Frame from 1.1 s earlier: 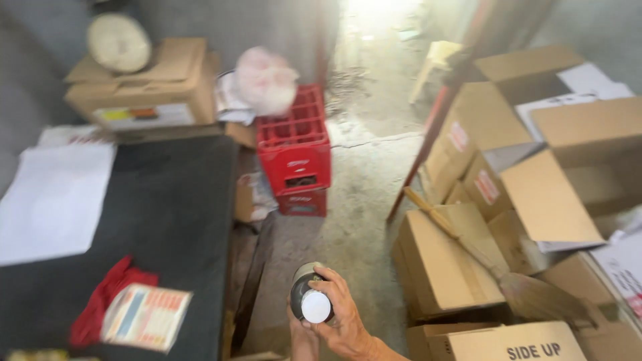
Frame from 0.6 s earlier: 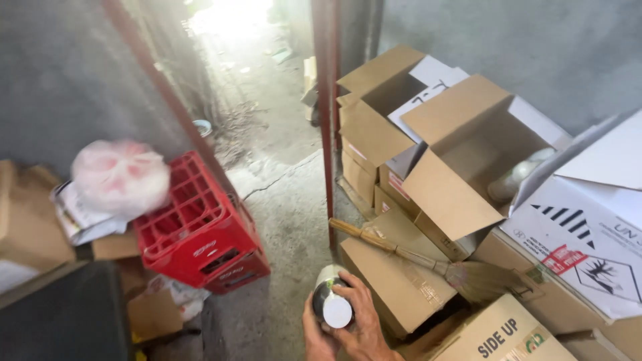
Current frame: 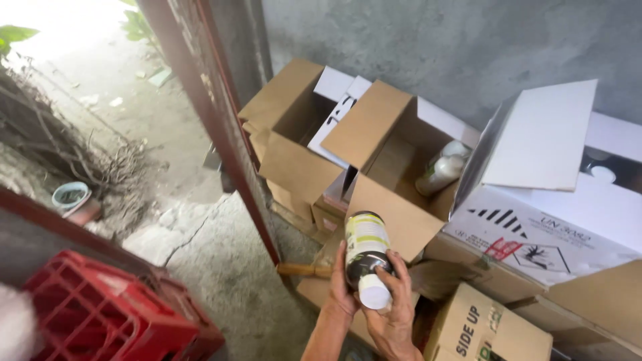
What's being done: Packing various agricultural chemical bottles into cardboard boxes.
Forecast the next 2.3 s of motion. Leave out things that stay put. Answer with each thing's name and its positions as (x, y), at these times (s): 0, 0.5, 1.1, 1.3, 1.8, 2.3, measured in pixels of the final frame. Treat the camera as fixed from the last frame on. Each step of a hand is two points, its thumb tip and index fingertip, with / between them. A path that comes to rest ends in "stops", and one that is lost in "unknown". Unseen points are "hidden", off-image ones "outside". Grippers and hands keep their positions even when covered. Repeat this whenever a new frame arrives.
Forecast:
dark chemical bottle with white cap: (368, 257) (407, 176) (429, 180) (433, 181) (438, 175) (431, 176)
left hand: (342, 244)/(370, 244) (390, 171)/(407, 174) (425, 177)/(434, 182) (430, 178)/(438, 184) (437, 183)/(443, 184) (394, 219)/(398, 195)
right hand: (358, 296)/(379, 272) (397, 188)/(426, 174) (424, 179)/(442, 176) (427, 184)/(441, 181) (432, 189)/(451, 173) (399, 221)/(403, 190)

